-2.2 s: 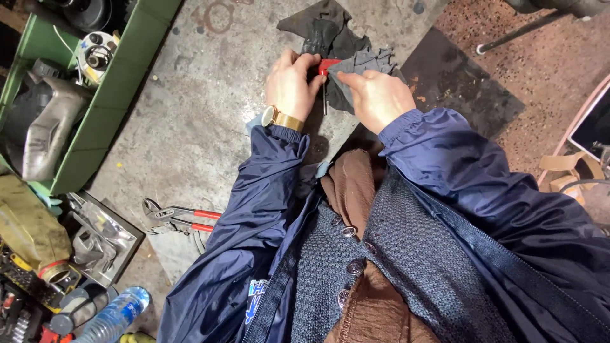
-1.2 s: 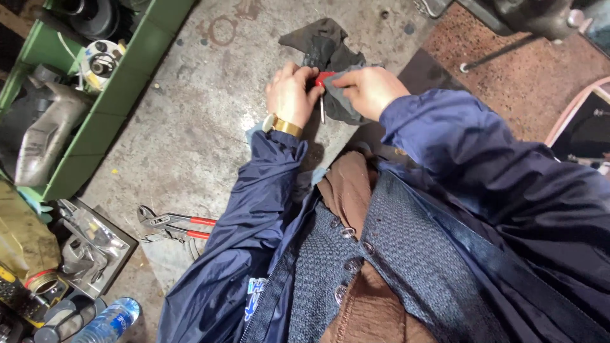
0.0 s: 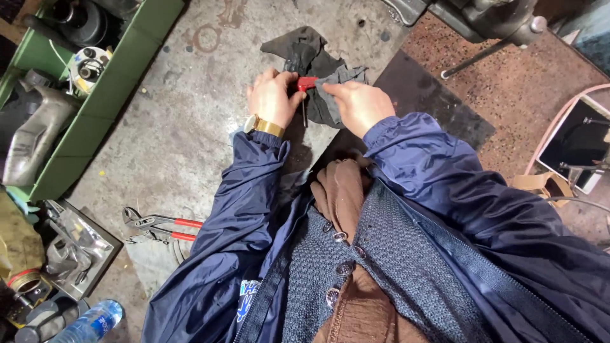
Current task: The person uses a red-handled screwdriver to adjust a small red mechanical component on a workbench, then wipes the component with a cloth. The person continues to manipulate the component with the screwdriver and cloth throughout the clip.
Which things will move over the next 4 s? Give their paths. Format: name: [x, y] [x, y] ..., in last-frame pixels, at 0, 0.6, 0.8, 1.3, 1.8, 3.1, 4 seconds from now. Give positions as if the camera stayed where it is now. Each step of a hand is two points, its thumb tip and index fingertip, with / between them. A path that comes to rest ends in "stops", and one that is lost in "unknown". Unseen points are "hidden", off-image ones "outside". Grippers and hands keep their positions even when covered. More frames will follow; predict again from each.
left hand: [302, 95]/[296, 77] [302, 95]/[296, 80] [303, 95]/[296, 81] [303, 95]/[297, 77] [304, 96]/[297, 79] [305, 99]/[296, 77] [306, 105]/[295, 104]
right hand: [338, 98]/[325, 88] [335, 103]/[317, 90] [338, 102]/[318, 87] [347, 105]/[326, 88] [343, 102]/[322, 86] [344, 88]/[332, 80] [343, 81]/[327, 76]

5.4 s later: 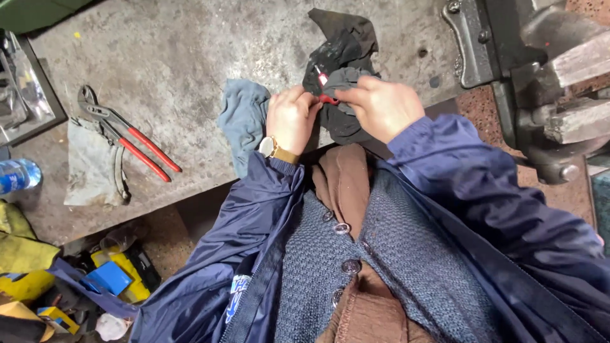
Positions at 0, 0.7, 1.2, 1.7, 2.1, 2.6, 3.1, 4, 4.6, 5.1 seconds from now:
small gray cloth: [345, 81] [348, 79] [329, 67] [350, 78] [345, 74] [353, 78] [343, 78] stops
left hand: [320, 104]/[313, 107] [320, 107]/[312, 106] [320, 106]/[312, 103] [320, 106]/[313, 104] [321, 105]/[312, 105] [338, 111]/[313, 74] [338, 104]/[320, 73] stops
right hand: [356, 100]/[337, 92] [351, 106]/[340, 98] [335, 78]/[326, 72] [353, 104]/[339, 99] [345, 96]/[337, 88] [358, 95]/[347, 84] [353, 81]/[342, 75] [353, 80]/[343, 74] [354, 77]/[344, 75] [352, 74]/[342, 73]

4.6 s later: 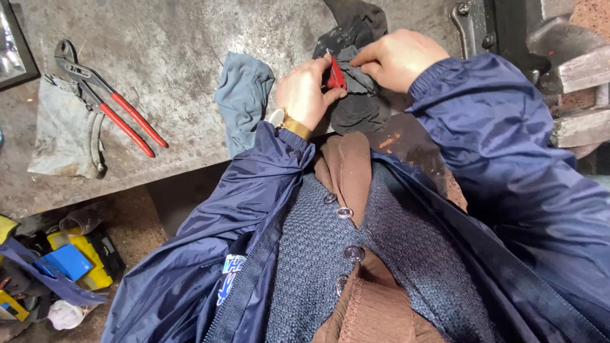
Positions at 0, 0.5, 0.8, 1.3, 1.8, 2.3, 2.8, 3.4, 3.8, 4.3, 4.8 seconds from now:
right hand: [365, 65]/[354, 63] [364, 62]/[352, 60] [361, 62]/[351, 59] [368, 72]/[357, 64] [362, 77]/[354, 69] [363, 76]/[354, 69] [368, 87]/[358, 73] [368, 89]/[355, 80] stops

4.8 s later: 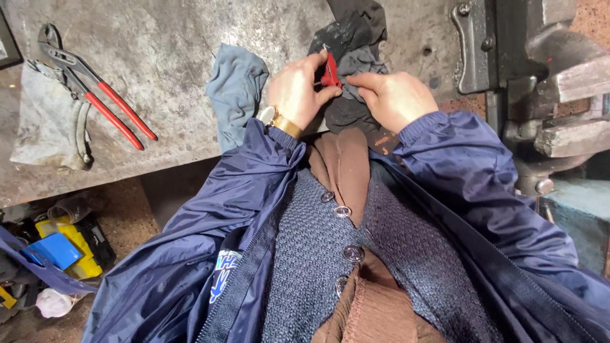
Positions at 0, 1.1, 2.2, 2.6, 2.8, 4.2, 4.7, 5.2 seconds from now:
small gray cloth: [361, 66] [356, 62] [357, 57] [358, 58] [358, 57] [354, 55] [352, 60] [352, 62]
left hand: [339, 90]/[324, 54] [328, 71]/[325, 73] [329, 67]/[328, 66] [328, 58]/[321, 61] [325, 60]/[318, 62] [336, 65]/[326, 64] [332, 66]/[324, 65] [329, 65]/[323, 68]
right hand: [363, 89]/[350, 79] [358, 85]/[347, 70] [361, 81]/[343, 57] [359, 80]/[344, 51] [356, 78]/[351, 56] [352, 75]/[341, 61] [355, 80]/[343, 65] [358, 79]/[345, 65]

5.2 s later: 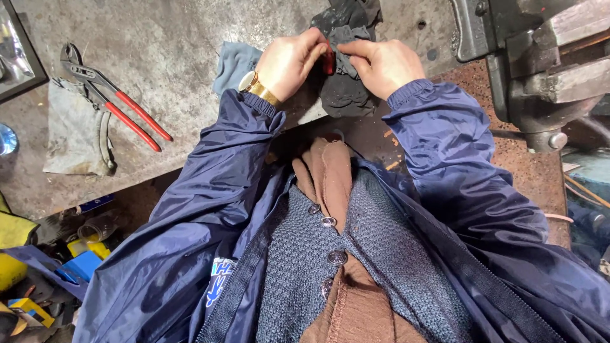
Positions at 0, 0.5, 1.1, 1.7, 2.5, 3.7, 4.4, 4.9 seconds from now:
red T-handle hex key: [329, 60] [328, 60] [325, 62] [326, 65] [323, 62] [325, 61] [325, 60] [312, 54]
small gray cloth: [348, 43] [348, 42] [347, 48] [342, 50] [345, 52] [346, 50] [355, 56] [323, 30]
red-handled screwdriver: hidden hidden hidden [430, 44] hidden hidden hidden [435, 98]
left hand: [325, 46]/[320, 51] [326, 45]/[321, 51] [318, 45]/[315, 49] [320, 60]/[313, 43] [314, 63]/[298, 48] [322, 62]/[313, 64] [320, 61]/[312, 62] [302, 52]/[293, 50]
right hand: [355, 58]/[342, 48] [356, 59]/[342, 49] [351, 56]/[341, 50] [348, 51]/[338, 50] [364, 64]/[357, 57] [352, 69]/[343, 61] [368, 70]/[390, 59] [427, 86]/[433, 39]

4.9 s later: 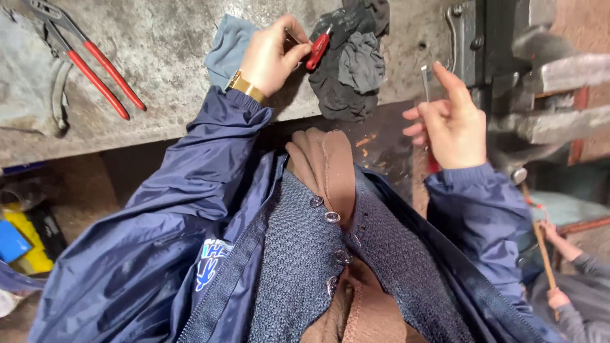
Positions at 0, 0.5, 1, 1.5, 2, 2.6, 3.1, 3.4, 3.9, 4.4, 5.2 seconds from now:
red-handled screwdriver: [429, 119] [435, 56] [420, 16] [382, 43] [361, 45] [356, 56] [360, 54] [361, 51] [357, 56] [364, 50] [374, 22]
right hand: [424, 106]/[437, 64] [440, 49]/[407, 6] [394, 69]/[383, 21] [345, 41]/[341, 43] [331, 42]/[324, 43] [329, 48]/[321, 49] [333, 46]/[324, 47] [335, 47]/[325, 48] [331, 47]/[322, 46] [335, 43]/[325, 47] [339, 23]/[333, 39]

